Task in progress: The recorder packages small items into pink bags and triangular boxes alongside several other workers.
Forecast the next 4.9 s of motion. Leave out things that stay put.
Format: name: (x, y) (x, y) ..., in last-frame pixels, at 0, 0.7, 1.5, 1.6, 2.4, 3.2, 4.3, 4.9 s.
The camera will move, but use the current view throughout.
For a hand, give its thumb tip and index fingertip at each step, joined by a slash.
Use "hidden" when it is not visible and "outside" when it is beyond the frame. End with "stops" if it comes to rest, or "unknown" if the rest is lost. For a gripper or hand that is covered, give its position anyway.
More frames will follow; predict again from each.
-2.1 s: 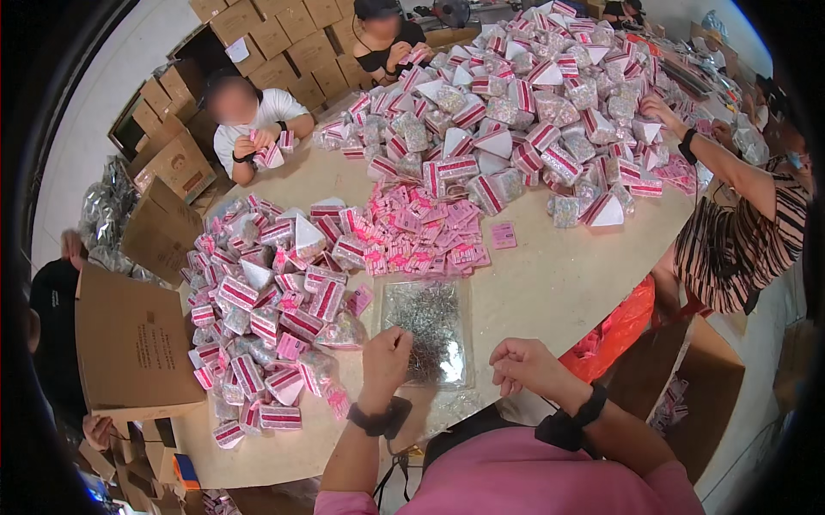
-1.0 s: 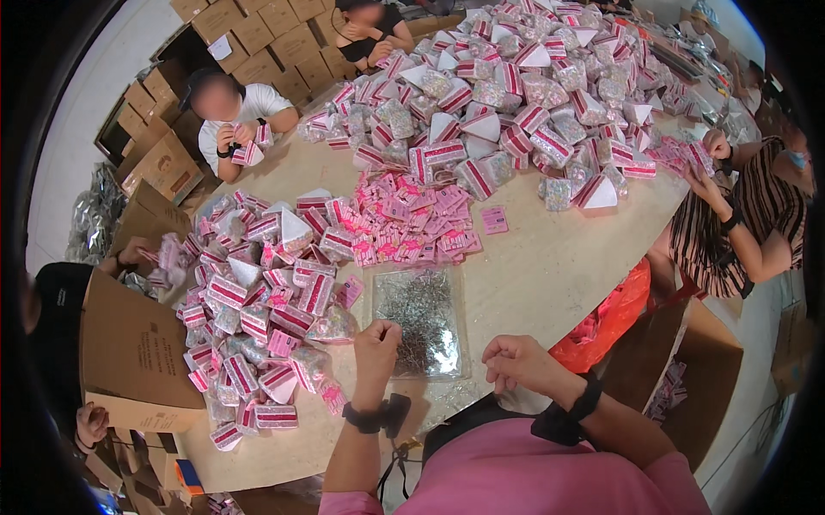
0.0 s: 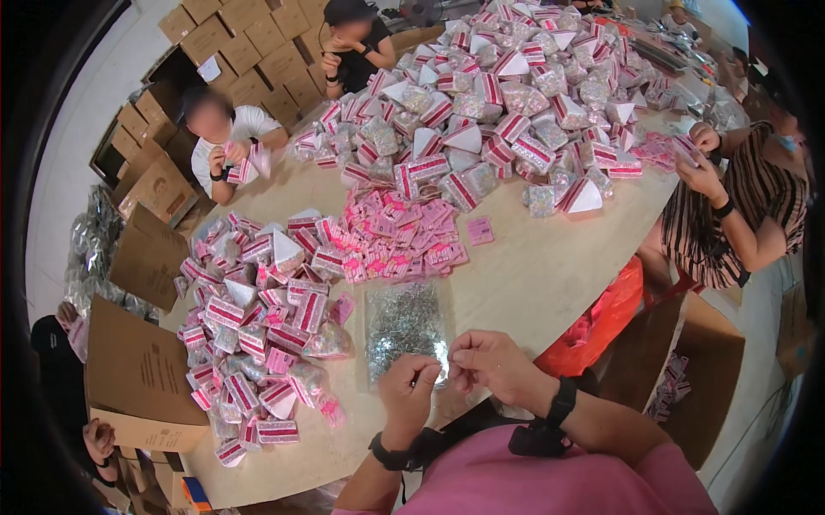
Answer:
pink paper tag: (480, 230) (502, 266) (530, 314) (531, 317) (545, 345) (559, 391) hidden hidden
left hand: (438, 365)/(434, 363) (494, 246)/(480, 231) (508, 306)/(518, 310) (509, 308)/(519, 312) (533, 332)/(533, 324) (528, 369)/(533, 336) (554, 319)/(545, 326) (557, 199)/(535, 182)
right hand: (457, 354)/(451, 356) (558, 310)/(555, 312) (557, 304)/(556, 304) (556, 307)/(554, 306) (546, 319)/(541, 322) (527, 358)/(524, 364) (561, 335)/(562, 330) (583, 330)/(577, 330)

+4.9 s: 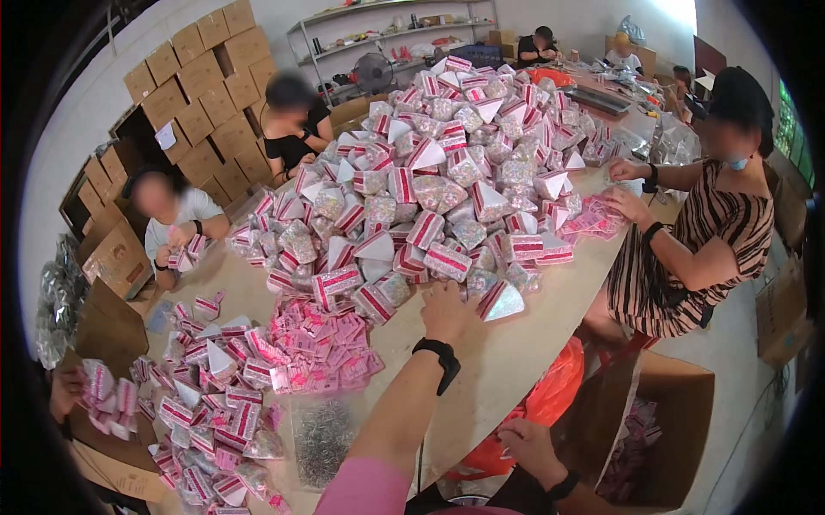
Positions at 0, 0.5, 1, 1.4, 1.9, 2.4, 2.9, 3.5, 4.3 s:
pink paper tag: hidden hidden (496, 466) (455, 494) hidden hidden hidden hidden hidden
cake-slice pouch with colorful sequins: hidden (414, 330) (419, 371) (418, 452) (409, 472) (400, 466) (399, 464) (402, 462) (404, 455)
left hand: (474, 301)/(451, 284) (409, 331)/(397, 315) (411, 355)/(412, 346) (389, 438)/(432, 438) (387, 481)/(409, 450) (394, 484)/(394, 440) (404, 487)/(386, 440) (417, 479)/(375, 442) (421, 472)/(380, 437)
right hand: (504, 434)/(499, 432) (494, 439)/(489, 437) (489, 447)/(486, 445) (449, 474)/(440, 469) (436, 491)/(429, 483) (431, 493)/(428, 487) (432, 491)/(426, 486) (439, 479)/(438, 475) (439, 476)/(445, 475)

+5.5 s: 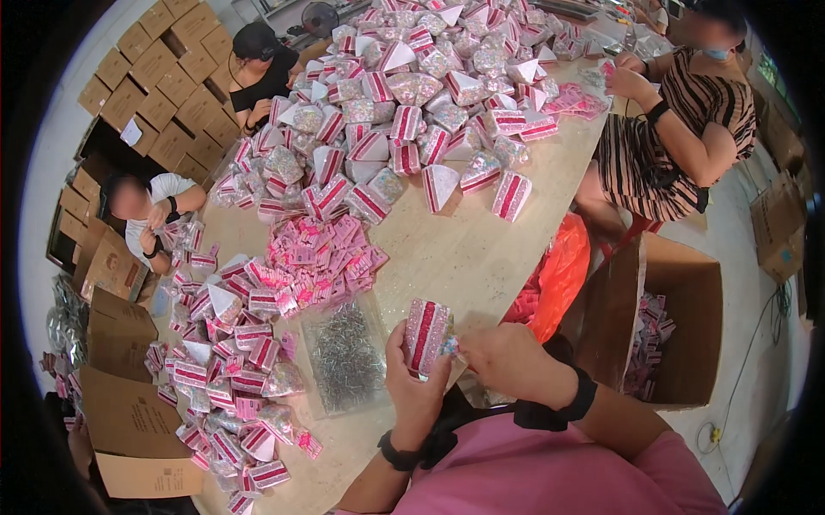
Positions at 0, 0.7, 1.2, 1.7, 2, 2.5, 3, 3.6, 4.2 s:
cake-slice pouch with colorful sequins: (428, 337) (429, 342) (427, 347) (430, 346) (434, 343) (425, 343) (421, 341) (434, 315) (416, 286)
left hand: (447, 356)/(403, 323) (448, 362)/(400, 323) (447, 370)/(399, 328) (452, 365)/(404, 327) (455, 363)/(410, 325) (448, 364)/(401, 330) (436, 361)/(398, 329) (431, 323)/(421, 308) (483, 368)/(477, 350)

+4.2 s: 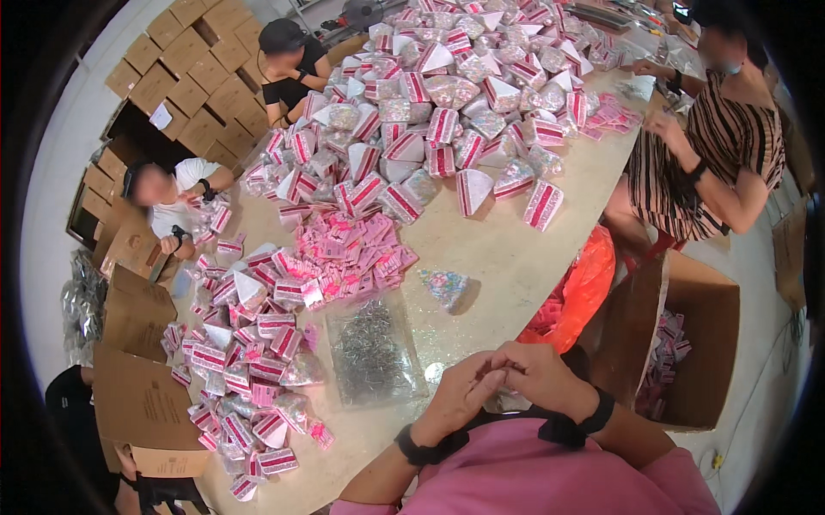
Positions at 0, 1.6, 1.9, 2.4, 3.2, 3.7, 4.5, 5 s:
cake-slice pouch with colorful sequins: (445, 288) (445, 288) (444, 285) (453, 286) (444, 319) stops
left hand: (503, 374)/(499, 355) (449, 324)/(445, 326) (460, 295)/(431, 284) (469, 299)/(437, 273) (476, 342)/(410, 300) (479, 343)/(409, 303) (471, 340)/(401, 315) (464, 337)/(409, 312)
right hand: (500, 372)/(499, 366) (508, 375)/(505, 370) (511, 374)/(508, 368) (501, 359)/(495, 358) (490, 350)/(483, 353) (484, 350)/(479, 348) (490, 347)/(484, 346) (489, 344)/(483, 342)

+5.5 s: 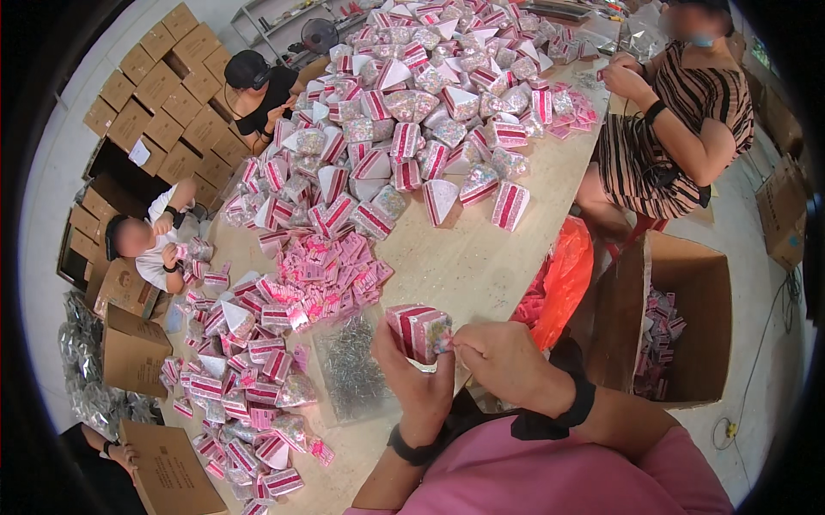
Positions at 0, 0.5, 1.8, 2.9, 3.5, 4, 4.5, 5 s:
pink paper tag: hidden hidden (500, 394) hidden (487, 380) (451, 367) hidden hidden
cake-slice pouch with colorful sequins: (420, 332) (428, 333) (429, 335) (424, 345) (439, 349) (394, 358) hidden hidden
left hand: (444, 344)/(385, 319) (449, 346)/(397, 313) (450, 360)/(397, 327) (450, 355)/(406, 329) (458, 367)/(413, 330) (394, 369)/(373, 347) (317, 409)/(296, 396) (348, 380)/(346, 380)
right hand: (463, 345)/(461, 344) (470, 339)/(471, 344) (463, 356)/(463, 363) (467, 359)/(467, 354) (466, 355)/(469, 347) (459, 332)/(453, 347) (467, 343)/(465, 348) (482, 343)/(479, 348)

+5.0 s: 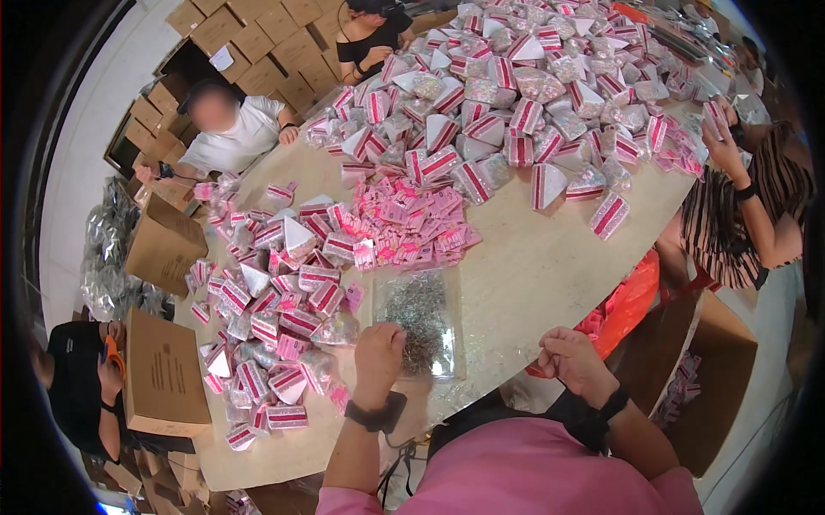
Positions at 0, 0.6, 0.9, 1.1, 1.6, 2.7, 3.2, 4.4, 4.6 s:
left hand: (401, 335)/(399, 333) (403, 326)/(411, 330) (472, 355)/(475, 361) (496, 357)/(495, 359) (595, 266)/(584, 244) (441, 235)/(428, 225) (420, 225)/(411, 225) (509, 322)/(513, 330) (509, 334)/(512, 335)
right hand: (548, 339)/(544, 343) (525, 346)/(523, 346) (487, 350)/(484, 345) (510, 348)/(507, 346) (615, 327)/(615, 324) (613, 341)/(613, 342) (607, 346)/(608, 347) (578, 311)/(571, 311) (575, 311)/(569, 311)

